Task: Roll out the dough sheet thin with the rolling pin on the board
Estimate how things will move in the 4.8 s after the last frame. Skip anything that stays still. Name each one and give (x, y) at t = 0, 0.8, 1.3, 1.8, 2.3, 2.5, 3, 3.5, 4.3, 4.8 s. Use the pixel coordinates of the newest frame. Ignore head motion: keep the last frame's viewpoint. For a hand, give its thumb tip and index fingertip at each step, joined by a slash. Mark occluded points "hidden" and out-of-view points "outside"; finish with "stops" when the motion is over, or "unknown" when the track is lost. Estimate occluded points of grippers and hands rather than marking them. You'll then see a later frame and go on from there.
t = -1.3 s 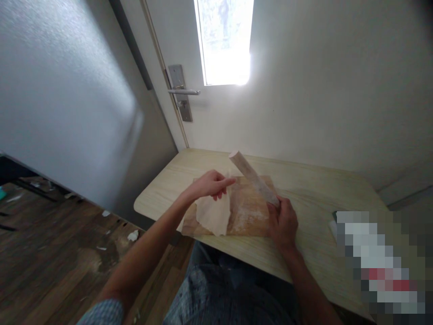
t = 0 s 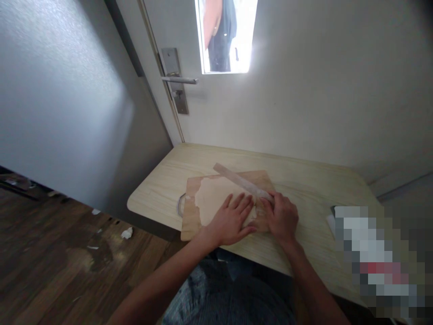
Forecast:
wooden rolling pin: (246, 184) (246, 186) (246, 184) (244, 186) (238, 192) (239, 191) (249, 183) (250, 179) (245, 187) (243, 187)
pale dough sheet: (222, 200) (225, 204) (226, 195) stops
left hand: (258, 230)/(255, 203) (243, 241)/(248, 211) (252, 221)/(251, 200) (257, 245)/(249, 212) (232, 218)/(235, 202) (237, 199)/(235, 184) (254, 173)/(249, 169) (258, 162)/(249, 160) (246, 172)/(245, 167) (237, 167)/(239, 160)
right hand: (263, 198)/(267, 196) (263, 198)/(266, 197) (264, 198)/(266, 197) (261, 198)/(264, 197) (255, 202)/(259, 198) (255, 201)/(260, 198) (266, 180)/(266, 176) (272, 174)/(270, 170) (263, 193)/(261, 188) (258, 206)/(255, 193)

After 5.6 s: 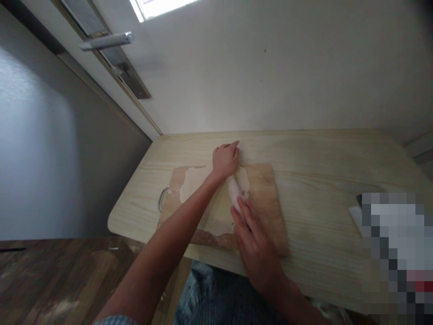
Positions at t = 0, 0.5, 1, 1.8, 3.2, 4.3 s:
wooden rolling pin: (233, 188) (237, 188) (242, 187) (246, 185) (253, 185) (264, 190)
pale dough sheet: (215, 196) (218, 193) (220, 192) (220, 193) (223, 191) (222, 188)
left hand: (237, 149)/(238, 142) (235, 154)/(243, 148) (238, 152)/(245, 149) (240, 155)/(247, 152) (250, 152)/(256, 155) (266, 149)/(265, 149)
right hand: (239, 230)/(230, 207) (240, 233)/(227, 219) (249, 231)/(236, 223) (263, 232)/(247, 213) (266, 225)/(252, 204) (276, 221)/(266, 199)

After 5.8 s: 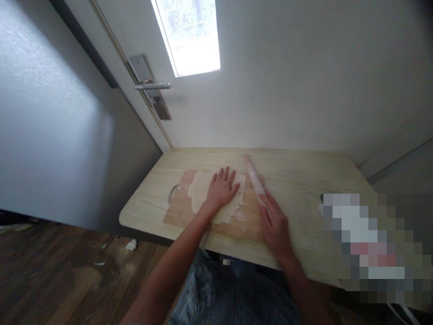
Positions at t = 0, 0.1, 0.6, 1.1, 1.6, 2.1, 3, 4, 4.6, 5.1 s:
wooden rolling pin: (256, 182) (256, 182) (249, 185) (238, 188) (221, 184) (226, 183) (226, 177) (226, 193) (227, 213) (228, 205)
left hand: (239, 185)/(235, 172) (237, 187)/(231, 174) (239, 218)/(229, 196) (254, 236)/(243, 206) (200, 184)/(202, 178) (210, 166)/(207, 167) (208, 161)/(206, 163) (207, 185)/(206, 177) (208, 217)/(206, 204) (217, 202)/(216, 193)
right hand: (262, 207)/(257, 195) (262, 207)/(256, 195) (260, 210)/(256, 199) (258, 212)/(249, 198) (240, 189)/(232, 178) (239, 167)/(242, 159) (239, 159)/(242, 156) (240, 187)/(239, 178) (245, 222)/(241, 206) (231, 203)/(231, 191)

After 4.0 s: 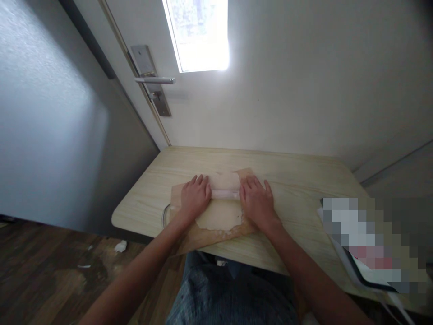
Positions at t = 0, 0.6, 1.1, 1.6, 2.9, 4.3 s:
wooden rolling pin: (227, 194) (229, 215) (230, 206) (227, 191) (226, 191) (227, 199)
left hand: (208, 185)/(208, 177) (210, 219)/(207, 206) (219, 203)/(218, 194) (222, 176)/(221, 175) (221, 177)/(221, 181) (225, 192)/(225, 184)
right hand: (242, 188)/(241, 180) (248, 225)/(244, 208) (234, 205)/(233, 192) (225, 178)/(223, 172) (225, 177)/(225, 170) (228, 194)/(225, 184)

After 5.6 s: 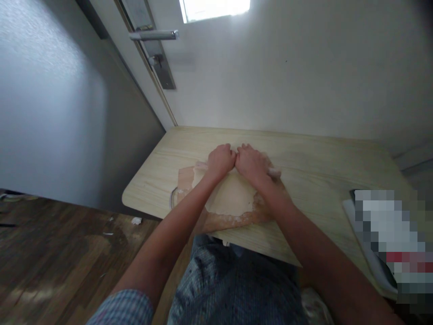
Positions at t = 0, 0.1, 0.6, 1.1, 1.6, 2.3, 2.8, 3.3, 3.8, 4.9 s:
wooden rolling pin: (237, 170) (237, 171) (239, 179) (237, 191) (238, 189) (239, 174) (240, 167) (239, 169) (238, 173) (236, 183)
left hand: (231, 152)/(229, 153) (230, 153)/(229, 155) (230, 168)/(228, 163) (230, 192)/(228, 182) (231, 185)/(227, 171) (234, 159)/(232, 158) (233, 150)/(231, 152) (233, 151)/(229, 151) (231, 156)/(227, 158) (223, 173)/(223, 169)
right hand: (239, 153)/(238, 154) (238, 155)/(237, 154) (235, 171)/(236, 167) (234, 191)/(234, 181) (235, 183)/(235, 172) (238, 158)/(237, 157) (243, 147)/(240, 148) (243, 148)/(240, 150) (239, 158)/(237, 159) (227, 177)/(225, 170)

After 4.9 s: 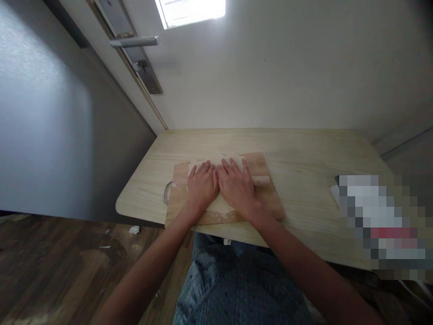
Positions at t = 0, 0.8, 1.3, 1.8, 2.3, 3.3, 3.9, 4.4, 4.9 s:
wooden rolling pin: (229, 181) (227, 165) (226, 166) (225, 171) (217, 184) (225, 186) (254, 189) (265, 190) (266, 189)
pale dough sheet: (217, 185) (219, 187) (218, 187) (217, 185) (217, 184) (219, 184) (243, 186) (253, 188) (252, 188)
wooden cutting board with metal handle: (222, 188) (222, 188) (222, 188) (222, 188) (222, 188) (222, 188) (248, 192) (260, 194) (255, 196)
left hand: (215, 172)/(216, 168) (216, 150)/(215, 155) (215, 150)/(214, 154) (213, 159)/(213, 164) (204, 189)/(202, 176) (204, 190)/(196, 174) (207, 189)/(200, 176) (214, 184)/(212, 172) (222, 171)/(218, 161)
right hand: (219, 175)/(217, 169) (223, 148)/(222, 152) (223, 148)/(223, 151) (222, 160)/(221, 161) (229, 189)/(227, 178) (244, 194)/(241, 182) (271, 201)/(270, 187) (285, 205)/(287, 197) (287, 204)/(292, 199)

